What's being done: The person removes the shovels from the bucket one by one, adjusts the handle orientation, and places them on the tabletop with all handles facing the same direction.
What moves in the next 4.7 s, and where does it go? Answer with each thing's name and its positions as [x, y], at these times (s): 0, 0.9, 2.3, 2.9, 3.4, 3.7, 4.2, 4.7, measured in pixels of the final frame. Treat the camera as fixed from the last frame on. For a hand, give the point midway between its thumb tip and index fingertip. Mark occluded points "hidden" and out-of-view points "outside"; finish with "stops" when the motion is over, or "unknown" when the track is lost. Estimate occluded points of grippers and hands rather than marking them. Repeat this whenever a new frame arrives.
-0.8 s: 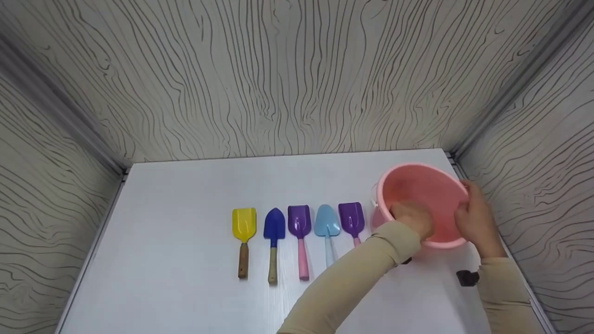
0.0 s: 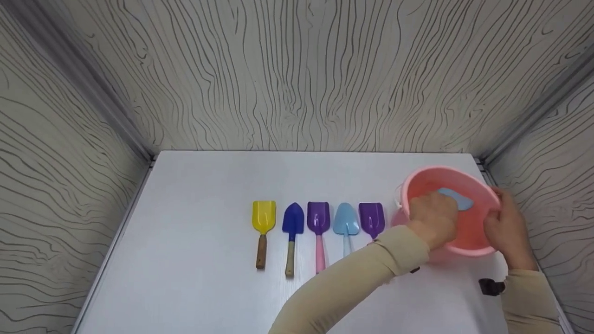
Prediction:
light blue rounded toy shovel: [449, 200] [417, 190] [272, 174] [250, 188] [240, 206] [234, 212] [228, 220] hidden
left hand: [450, 231] [411, 213] [278, 192] [259, 206] [247, 222] [242, 228] [236, 235] unknown

